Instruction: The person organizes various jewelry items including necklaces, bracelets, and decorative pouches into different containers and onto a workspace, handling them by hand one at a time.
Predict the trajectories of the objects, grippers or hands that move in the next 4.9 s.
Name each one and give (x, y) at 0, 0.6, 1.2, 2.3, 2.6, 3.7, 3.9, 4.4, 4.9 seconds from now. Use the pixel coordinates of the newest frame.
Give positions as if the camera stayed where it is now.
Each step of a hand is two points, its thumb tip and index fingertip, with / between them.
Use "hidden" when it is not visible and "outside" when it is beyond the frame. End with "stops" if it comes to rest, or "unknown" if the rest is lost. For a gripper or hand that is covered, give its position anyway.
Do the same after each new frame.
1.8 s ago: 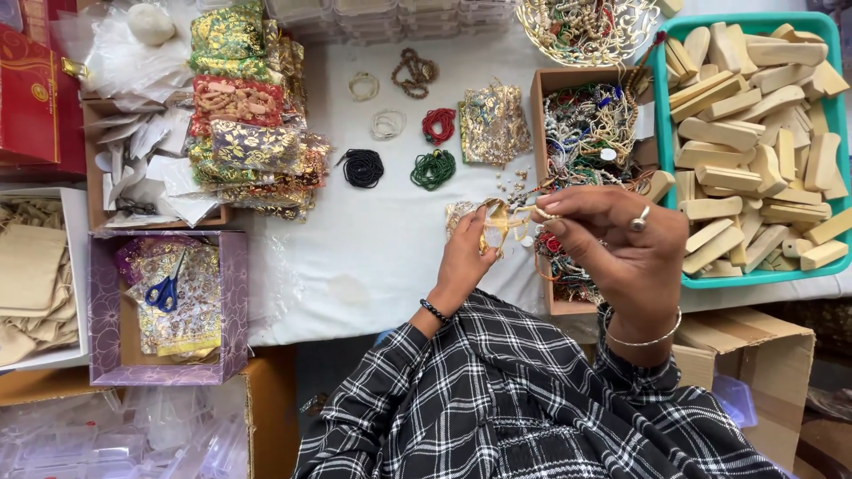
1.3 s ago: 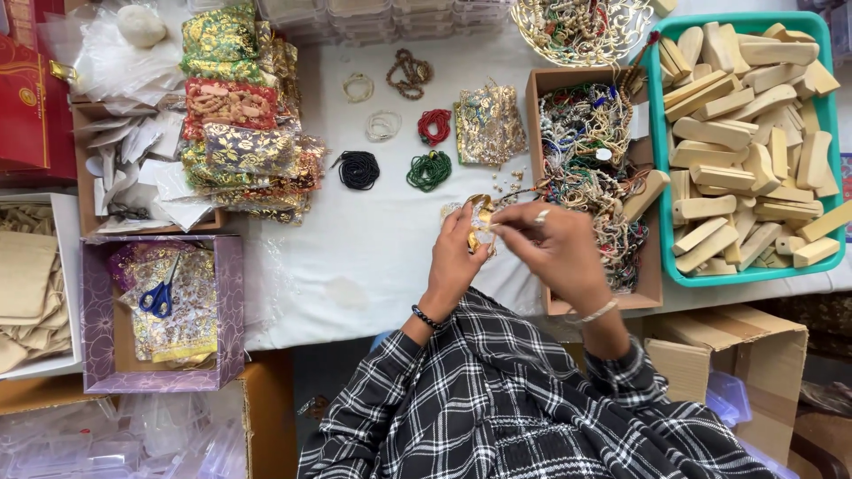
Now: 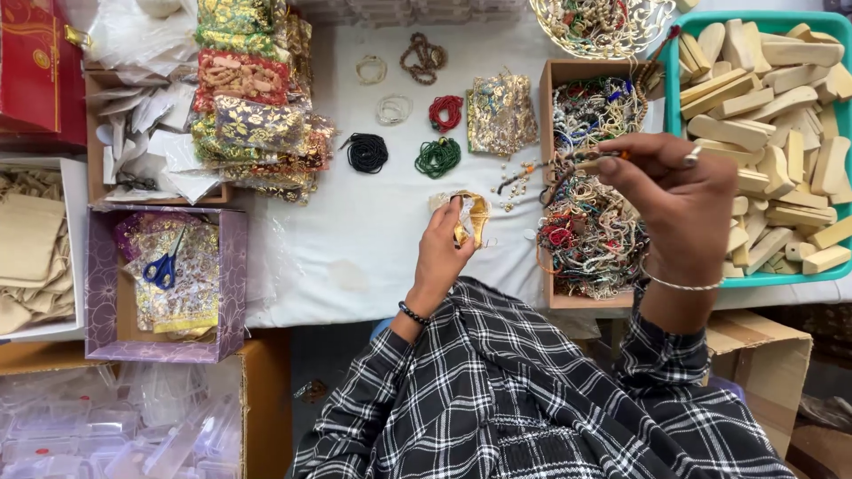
white and gold organza pouch: (466, 218) (460, 217) (455, 215) (457, 213) (452, 214) (437, 197) (429, 202) (398, 209) (390, 253)
dark bracelet with orange beads: (546, 170) (486, 217) (459, 199) hidden hidden hidden hidden hidden hidden
left hand: (472, 239)/(457, 196) (465, 239)/(449, 193) (464, 238)/(449, 195) (461, 238)/(446, 188) (436, 232)/(455, 194) (412, 195)/(406, 187) (406, 196)/(399, 183) (370, 202)/(371, 187) (208, 240)/(180, 228)
right hand: (602, 162)/(606, 144) (516, 214)/(511, 199) (482, 193)/(480, 175) (482, 210)/(475, 197) (477, 196)/(470, 200) (481, 196)/(483, 185) (477, 187)/(475, 173) (419, 214)/(411, 196) (408, 242)/(400, 233)

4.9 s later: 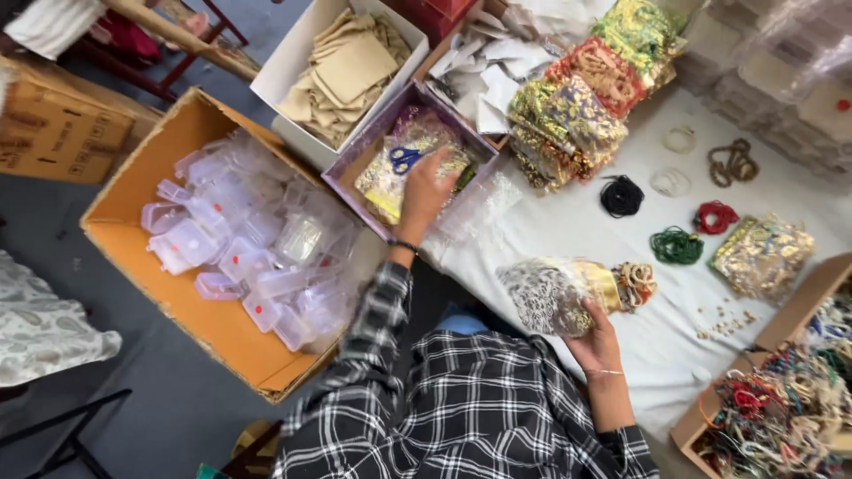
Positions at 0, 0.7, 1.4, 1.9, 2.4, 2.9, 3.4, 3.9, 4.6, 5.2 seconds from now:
white and gold organza pouch: (556, 294) (582, 232) (548, 168) (515, 132) (527, 143) (426, 144) (423, 149) hidden hidden hidden
blue-handled scissors: (406, 158) hidden hidden hidden (377, 133) (379, 136) (382, 139) stops
stack of empty gold and pink pouches: (406, 173) (385, 177) (383, 158) (391, 138) (383, 160) (381, 162) (382, 163) (401, 162) (408, 173) (408, 173)
left hand: (458, 171)/(450, 147) (391, 139)/(391, 133) (393, 149)/(400, 136) (387, 144)/(384, 121) (430, 168)/(409, 124) (381, 133)/(391, 124) (378, 143)/(389, 129) (408, 162)/(413, 133) (398, 155)/(395, 153) (590, 258)/(580, 253)
right hand: (584, 301)/(575, 287) (605, 245)/(596, 225) (547, 181)/(554, 167) (521, 137)/(532, 119) (533, 149)/(544, 134) (406, 181)/(393, 175) (422, 204)/(396, 192) (430, 209)/(420, 188) (495, 292)/(496, 283) (595, 309)/(611, 296)

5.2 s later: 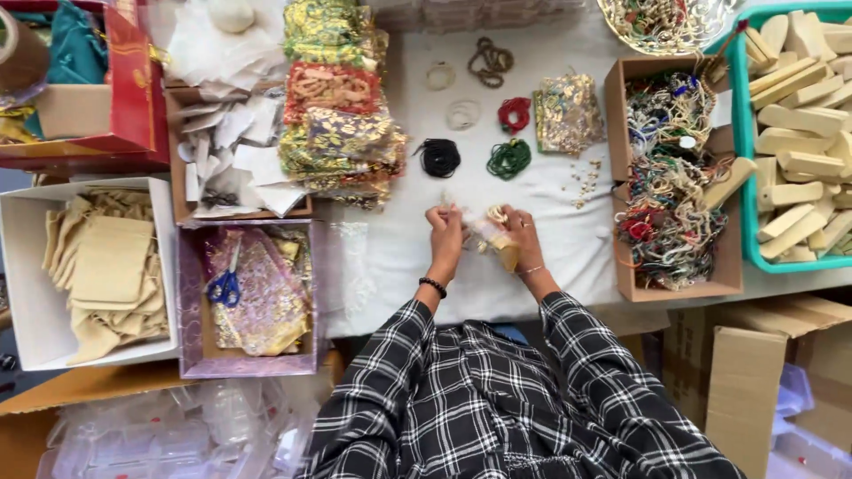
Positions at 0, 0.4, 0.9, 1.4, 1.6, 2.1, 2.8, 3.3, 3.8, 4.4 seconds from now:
bunch of multicolored bead bracelets: (494, 218) (577, 233) (587, 226) (529, 203) (517, 207) hidden hidden hidden hidden hidden
white organza pouch with gold trim: (485, 232) (495, 208) (502, 200) (499, 190) (501, 190) (506, 200) (533, 209) (503, 237) (489, 234) (496, 226)
left hand: (454, 210)/(446, 211) (547, 235)/(525, 215) (522, 217)/(518, 213) (517, 202)/(512, 195) (513, 200)/(505, 191) (533, 251)/(524, 233) (496, 237)/(506, 226) (477, 275)/(486, 264) (462, 263)/(463, 250) (462, 249)/(464, 236)
right hand: (495, 234)/(495, 215) (582, 215)/(574, 215) (587, 215)/(572, 206) (531, 195)/(520, 191) (535, 215)/(517, 208) (544, 193)/(540, 187) (566, 221)/(562, 215) (544, 266)/(532, 250) (521, 244)/(521, 246) (524, 234)/(523, 230)

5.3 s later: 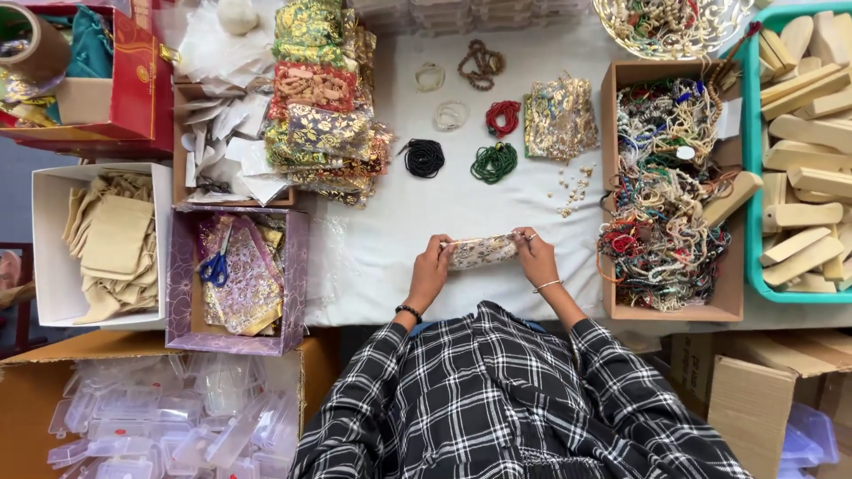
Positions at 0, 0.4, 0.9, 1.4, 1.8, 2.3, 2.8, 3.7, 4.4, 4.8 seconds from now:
white organza pouch with gold trim: (481, 251) (505, 235) (521, 168) (553, 44) (544, 25) (569, 5) stops
filled gold-patterned pouch: (560, 118) (560, 118) (560, 118) (560, 118) (560, 118) (550, 110) (535, 112) (527, 104) (565, 72) (569, 68)
filled pale gold pouch: hidden hidden hidden hidden hidden hidden (574, 105) (536, 203) (535, 186) (520, 194)
left hand: (452, 249)/(450, 243) (483, 252)/(494, 230) (505, 175)/(515, 175) (459, 130)/(477, 144) (479, 149)/(487, 156) (537, 121)/(523, 117) (528, 117)/(519, 110) (512, 112)/(526, 118) (533, 50)/(521, 67) (539, 57)/(520, 58)
right hand: (515, 238)/(512, 235) (517, 228)/(518, 223) (524, 191)/(511, 199) (561, 48)/(549, 49) (569, 40)/(552, 61) (545, 124)/(558, 127) (536, 132)/(547, 121) (500, 217)/(503, 193) (499, 208)/(504, 177) (531, 200)/(534, 191)

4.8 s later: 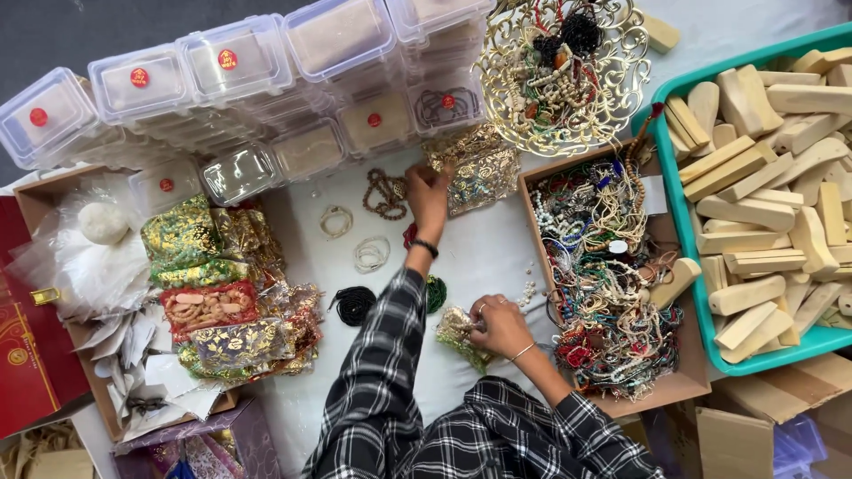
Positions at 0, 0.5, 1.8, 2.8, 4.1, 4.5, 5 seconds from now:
filled pale gold pouch: (463, 326) (494, 289) (484, 228) hidden hidden hidden hidden
green and gold pouch: (465, 349) (465, 349) (494, 267) (492, 236) stops
green bead necklace bundle: (435, 294) (435, 294) (435, 294) (435, 294) (457, 374) (431, 383) (403, 445)
left hand: (446, 167)/(427, 165) (447, 249)/(445, 243) (472, 291)/(482, 271) (419, 321)/(408, 299) (259, 447)/(248, 437) outside outside
right hand: (476, 330)/(477, 317) (496, 289)/(488, 273) (528, 284)/(506, 256) (596, 339)/(596, 325) (452, 347)/(428, 347) (433, 364)/(410, 357) (406, 425)/(382, 419)

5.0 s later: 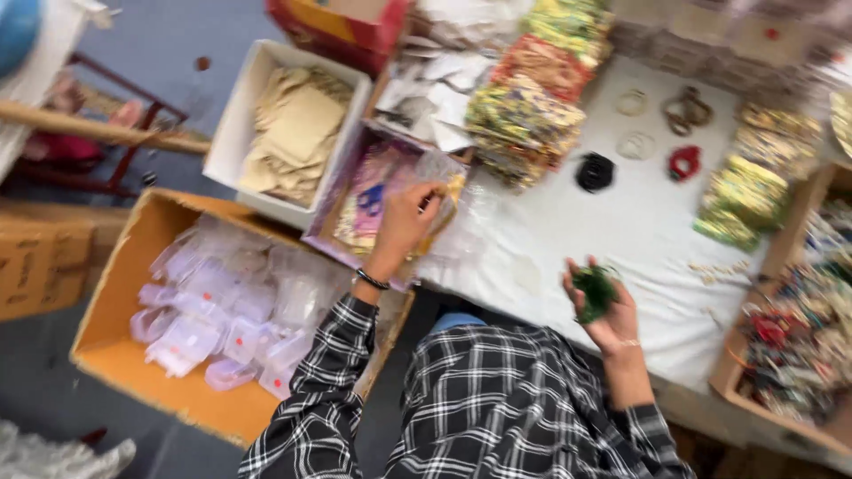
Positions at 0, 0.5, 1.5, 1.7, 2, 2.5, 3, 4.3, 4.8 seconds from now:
black bead necklace bundle: (594, 172) (594, 172) (584, 179) (581, 198) (619, 254) (598, 288) (585, 287) (657, 201) hidden
sheer pouch with gold rim: (437, 193) (575, 280) (584, 270) (581, 269) (583, 265) (586, 274) (592, 274) (685, 178) (639, 211)
left hand: (437, 197)/(440, 185) (573, 259)/(580, 252) (565, 266)/(570, 260) (559, 269)/(565, 269) (555, 268)/(566, 263) (571, 292)/(594, 263) (569, 290)/(598, 278) (698, 109)/(698, 67) (632, 232)/(637, 218)
right hand: (612, 276)/(593, 260) (607, 289)/(586, 284) (578, 202)/(576, 159) (588, 211)/(570, 193) (616, 256)/(615, 238) (607, 289)/(593, 275) (607, 275)/(610, 261) (651, 226)/(669, 185) (659, 250)/(637, 228)

